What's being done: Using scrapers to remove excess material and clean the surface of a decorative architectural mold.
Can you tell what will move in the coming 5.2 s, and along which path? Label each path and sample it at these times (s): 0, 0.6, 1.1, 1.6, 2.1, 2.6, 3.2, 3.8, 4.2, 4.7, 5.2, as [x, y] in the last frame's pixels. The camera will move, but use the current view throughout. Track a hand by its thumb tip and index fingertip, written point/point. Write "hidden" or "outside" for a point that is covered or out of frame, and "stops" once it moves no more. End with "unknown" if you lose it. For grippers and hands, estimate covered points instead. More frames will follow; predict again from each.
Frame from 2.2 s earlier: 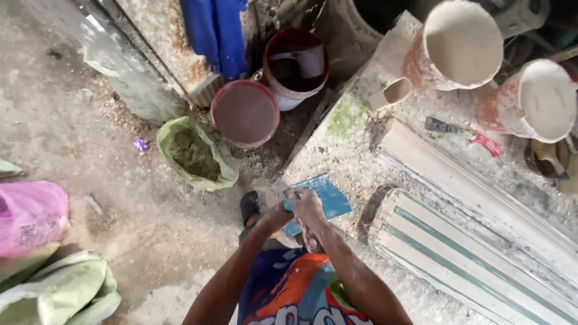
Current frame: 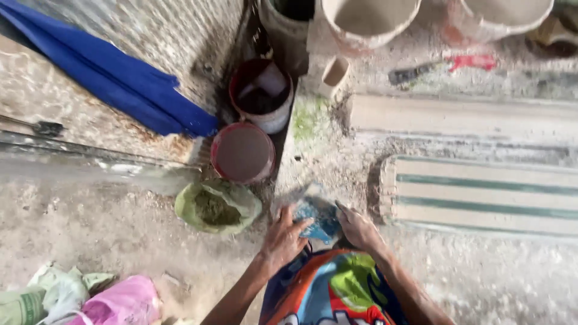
flat blue plastic scraper: [317, 218] [327, 198] [330, 196] [334, 201] [336, 206] [339, 197] [331, 208] [332, 202] [312, 216] [325, 197] [328, 215]
metal putty knife: [343, 221] [350, 229] [353, 226] [337, 188] [332, 205] [330, 227] [313, 186] [338, 218] [337, 187] [350, 204] [344, 190]
left hand: [305, 238]/[309, 220] [333, 220]/[327, 231] [326, 221]/[317, 222] [329, 223]/[325, 226] [336, 226]/[322, 220] [337, 240]/[333, 230] [325, 229]/[319, 231] [329, 242]/[320, 230] [297, 226]/[293, 216] [321, 216]/[309, 213] [323, 224]/[313, 226]
right hand: [338, 212]/[335, 200] [344, 227]/[345, 213] [346, 233]/[348, 216] [328, 186]/[329, 179] [324, 202]/[320, 190] [324, 224]/[323, 207] [305, 196]/[304, 182] [326, 217]/[326, 206] [320, 210]/[329, 174] [337, 199]/[354, 187] [332, 194]/[333, 185]

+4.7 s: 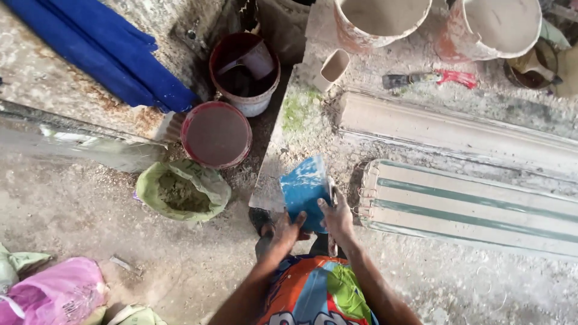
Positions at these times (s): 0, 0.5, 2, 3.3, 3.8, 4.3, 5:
flat blue plastic scraper: [307, 193] [305, 210] [306, 213] [307, 211] [297, 214] [283, 170] [280, 147]
metal putty knife: [332, 203] [325, 188] [317, 189] [318, 194] [347, 188] [355, 199] [324, 155]
left hand: [301, 213]/[287, 208] [300, 219]/[288, 220] [301, 220]/[294, 222] [299, 219]/[293, 221] [294, 226]/[285, 227] [281, 186]/[279, 196] [274, 171]/[271, 171]
right hand: [321, 198]/[337, 186] [313, 191]/[315, 181] [303, 192]/[304, 185] [312, 207]/[309, 198] [343, 186]/[343, 176] [351, 198]/[353, 190] [322, 159]/[318, 148]

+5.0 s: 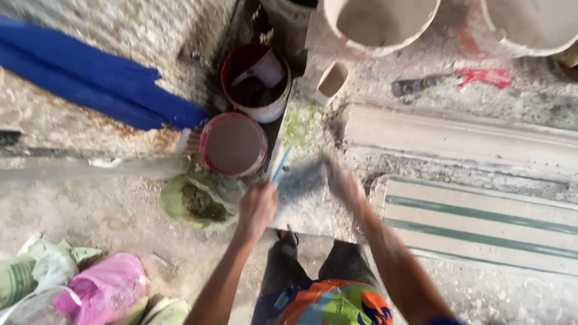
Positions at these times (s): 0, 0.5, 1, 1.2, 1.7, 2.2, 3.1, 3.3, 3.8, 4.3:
flat blue plastic scraper: [281, 167] [302, 142] [283, 149] [288, 163] [317, 173] [319, 170] [320, 172] [320, 171] [316, 168] [284, 216]
metal putty knife: [331, 172] [317, 161] [300, 153] [319, 206] [348, 229] [341, 244] [334, 257] [352, 203] [340, 235] [325, 209]
left hand: [274, 192]/[272, 192] [290, 165]/[293, 154] [275, 176]/[275, 167] [280, 189]/[279, 181] [306, 196]/[307, 186] [308, 198]/[309, 187] [306, 194]/[307, 184] [306, 194]/[307, 184] [301, 188]/[298, 181] [272, 210]/[262, 196]
right hand: [328, 176]/[324, 164] [305, 163]/[309, 165] [295, 154]/[294, 141] [313, 209]/[313, 194] [345, 228]/[348, 213] [335, 239]/[343, 225] [336, 253]/[335, 238] [341, 208]/[344, 194] [333, 240]/[341, 226] [326, 208]/[325, 200]

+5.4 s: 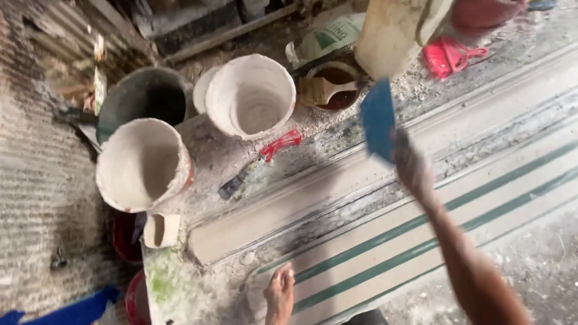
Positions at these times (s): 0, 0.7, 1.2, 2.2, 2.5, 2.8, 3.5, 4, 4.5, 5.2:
flat blue plastic scraper: [378, 122] [381, 58] hidden hidden hidden hidden hidden hidden hidden hidden
metal putty knife: [400, 146] [410, 135] [352, 315] outside outside outside outside [271, 319] [264, 313] [260, 301]
left hand: [289, 270]/[290, 266] [279, 284]/[276, 281] [259, 303]/[246, 293] [286, 296]/[285, 299] [290, 301]/[287, 301] [287, 307]/[288, 308] [284, 298]/[281, 294] [268, 297]/[265, 302] [285, 283]/[282, 294] [287, 286]/[283, 292]
right hand: [402, 152]/[397, 144] [403, 145]/[408, 140] [353, 319]/[346, 303] outside outside outside outside outside/[272, 315] outside/[261, 308] [251, 310]/[255, 293]

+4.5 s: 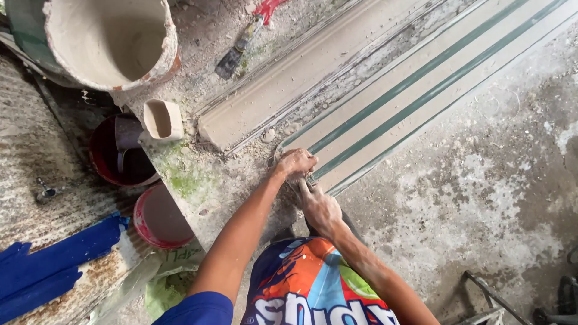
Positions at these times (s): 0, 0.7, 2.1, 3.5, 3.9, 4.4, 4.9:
metal putty knife: [305, 185] [297, 178] [301, 171] [286, 158] [285, 162] [295, 189] [287, 197]
left hand: [313, 162]/[311, 173] [316, 164]/[311, 172] [280, 162]/[267, 160] [303, 144]/[300, 153] [301, 146]/[297, 153] [295, 144]/[292, 152] [291, 151]/[288, 156]
right hand: [301, 197]/[300, 182] [291, 187]/[291, 172] [297, 179]/[299, 165] [279, 169]/[280, 155] [283, 174]/[283, 165] [299, 204]/[291, 182] [287, 206]/[289, 198]

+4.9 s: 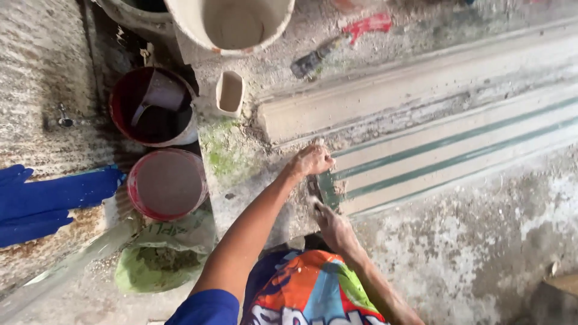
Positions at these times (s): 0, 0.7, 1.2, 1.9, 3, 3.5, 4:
metal putty knife: [317, 207] [318, 223] [310, 191] [322, 229] [350, 218] [343, 223] [335, 226]
left hand: [330, 165]/[323, 168] [326, 164]/[321, 167] [327, 146]/[321, 155] [311, 194]/[315, 183] [339, 194]/[336, 203] [332, 200]/[327, 206] [328, 202]/[321, 208]
right hand: [316, 216]/[316, 208] [314, 235]/[319, 223] [308, 206]/[311, 187] [320, 245]/[325, 230] [358, 236]/[344, 222] [350, 240]/[340, 227] [344, 236]/[341, 224]

